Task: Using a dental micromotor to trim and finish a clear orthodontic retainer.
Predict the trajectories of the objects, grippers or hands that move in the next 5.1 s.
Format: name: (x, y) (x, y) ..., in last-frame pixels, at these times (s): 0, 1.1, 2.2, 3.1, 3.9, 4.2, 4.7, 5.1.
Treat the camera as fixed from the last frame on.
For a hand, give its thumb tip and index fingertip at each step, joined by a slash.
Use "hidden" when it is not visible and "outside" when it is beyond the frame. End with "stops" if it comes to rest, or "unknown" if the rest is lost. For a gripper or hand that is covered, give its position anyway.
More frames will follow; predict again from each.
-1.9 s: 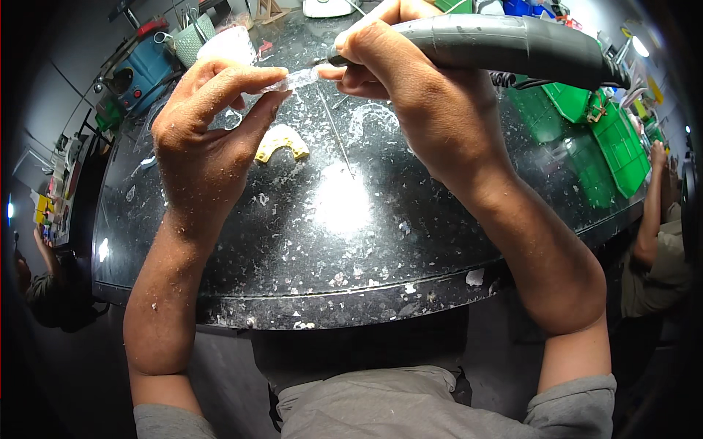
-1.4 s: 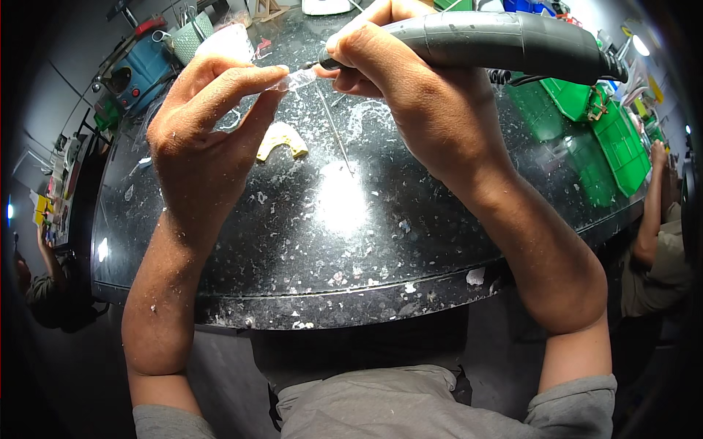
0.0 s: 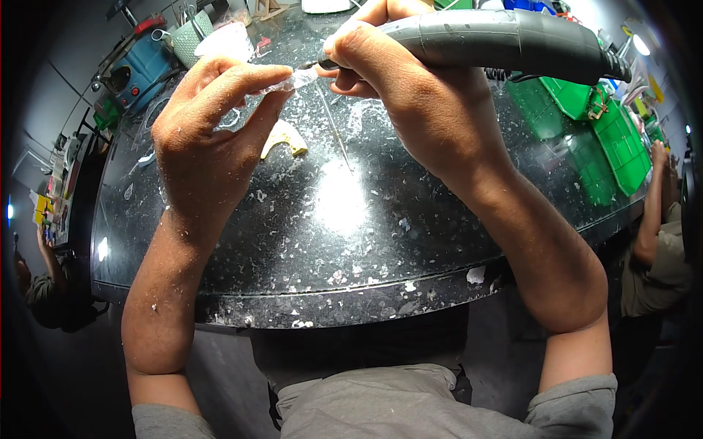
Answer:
clear orthodontic retainer: (300, 78) (299, 79) (298, 63) (296, 68) (302, 71) (304, 72) stops
left hand: (284, 94)/(286, 74) (298, 91)/(287, 10) (264, 83)/(269, 59) (266, 88)/(271, 67) (271, 91)/(274, 69) (274, 91)/(275, 72) (280, 92)/(278, 76) (287, 92)/(281, 80)
right hand: (333, 46)/(352, 49) (334, 47)/(353, 47) (349, 22)/(362, 28) (345, 30)/(363, 46) (339, 32)/(362, 46) (335, 36)/(360, 44) (332, 39)/(356, 39) (324, 40)/(349, 37)

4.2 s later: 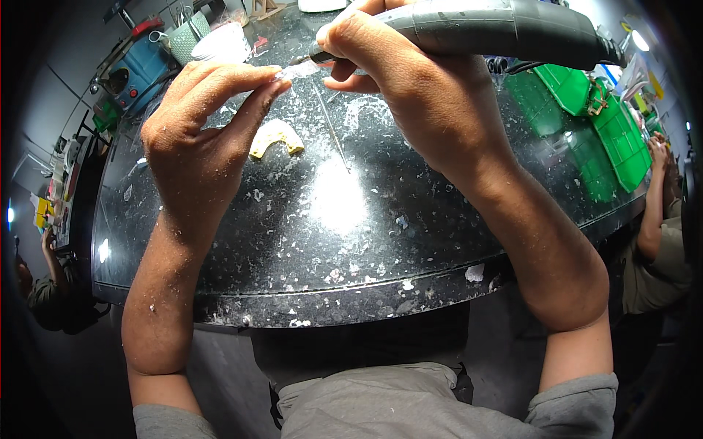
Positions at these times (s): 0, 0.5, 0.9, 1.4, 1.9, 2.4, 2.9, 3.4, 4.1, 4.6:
clear orthodontic retainer: (299, 70) (300, 72) (301, 74) (300, 72) (290, 63) (303, 65) (287, 51) (291, 39) (305, 67) (284, 68)
gray dental micromotor handpiece: (475, 26) (475, 31) (471, 36) (472, 41) (420, 86) (417, 106) (426, 86) (434, 49) (441, 46) (449, 52)
left hand: (270, 90)/(270, 71) (275, 91)/(273, 75) (283, 90)/(276, 78) (283, 90)/(277, 77) (269, 79)/(268, 65) (292, 99)/(269, 116) (273, 73)/(276, 69) (270, 71)/(277, 42) (271, 71)/(289, 67) (244, 57)/(278, 70)
right hand: (328, 32)/(353, 40) (324, 36)/(349, 35) (316, 37)/(342, 33) (309, 38)/(335, 28) (310, 72)/(314, 27) (323, 70)/(309, 24) (321, 63)/(326, 25) (328, 48)/(332, 21) (340, 31)/(340, 16) (344, 36)/(342, 30)

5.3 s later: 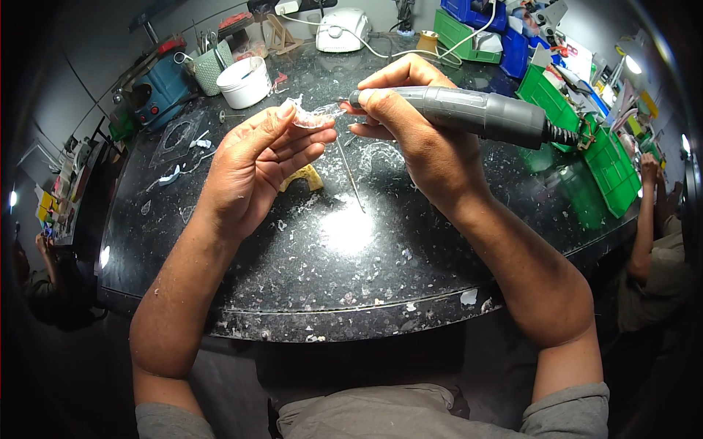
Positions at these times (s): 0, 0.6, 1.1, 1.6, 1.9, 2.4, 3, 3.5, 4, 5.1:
clear orthodontic retainer: (314, 116) (309, 116) (306, 109) (304, 106) (306, 105) (303, 99) (306, 100) (306, 97) (303, 98) (298, 99)
gray dental micromotor handpiece: (455, 111) (452, 117) (449, 134) (440, 139) (439, 141) (441, 145) (429, 164) (423, 173) (404, 199) (393, 208)
left hand: (278, 104)/(307, 118) (277, 102)/(306, 117) (275, 105)/(297, 114) (278, 108)/(296, 110) (281, 112)/(292, 111) (283, 113)/(283, 110) (299, 124)/(295, 111) (300, 126)/(290, 115) (305, 127)/(293, 121) (300, 130)/(293, 124)
right hand: (364, 95)/(364, 93) (359, 104)/(357, 95) (356, 106)/(354, 87) (343, 119)/(345, 97) (343, 120)/(344, 100) (341, 121)/(349, 94) (339, 135)/(340, 104) (323, 153)/(337, 108) (324, 157)/(325, 115) (316, 177)/(304, 133)

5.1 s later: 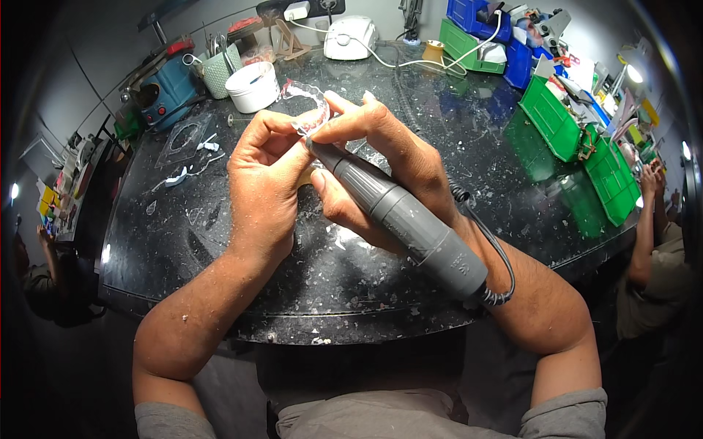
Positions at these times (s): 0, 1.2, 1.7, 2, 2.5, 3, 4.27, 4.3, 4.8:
clear orthodontic retainer: (311, 106) (335, 114) (338, 112) (336, 112) (323, 116) (327, 111) (335, 102) (336, 99) (326, 78)
gray dental micromotor handpiece: (402, 215) (442, 142) (430, 161) (434, 161) (438, 155) (439, 127) (459, 139) (459, 140) (438, 191)
left hand: (312, 137)/(305, 131) (310, 129)/(311, 113) (319, 127)/(321, 107) (315, 126)/(313, 120) (318, 126)/(317, 117) (316, 114)/(321, 151) (315, 124)/(328, 126) (313, 122)/(327, 125) (297, 114)/(315, 109)
right hand: (327, 183)/(318, 140) (347, 128)/(350, 96) (345, 137)/(355, 101) (349, 137)/(356, 96) (343, 140)/(346, 104) (356, 125)/(354, 97) (364, 107)/(371, 81) (365, 103)/(374, 78) (343, 145)/(368, 106)

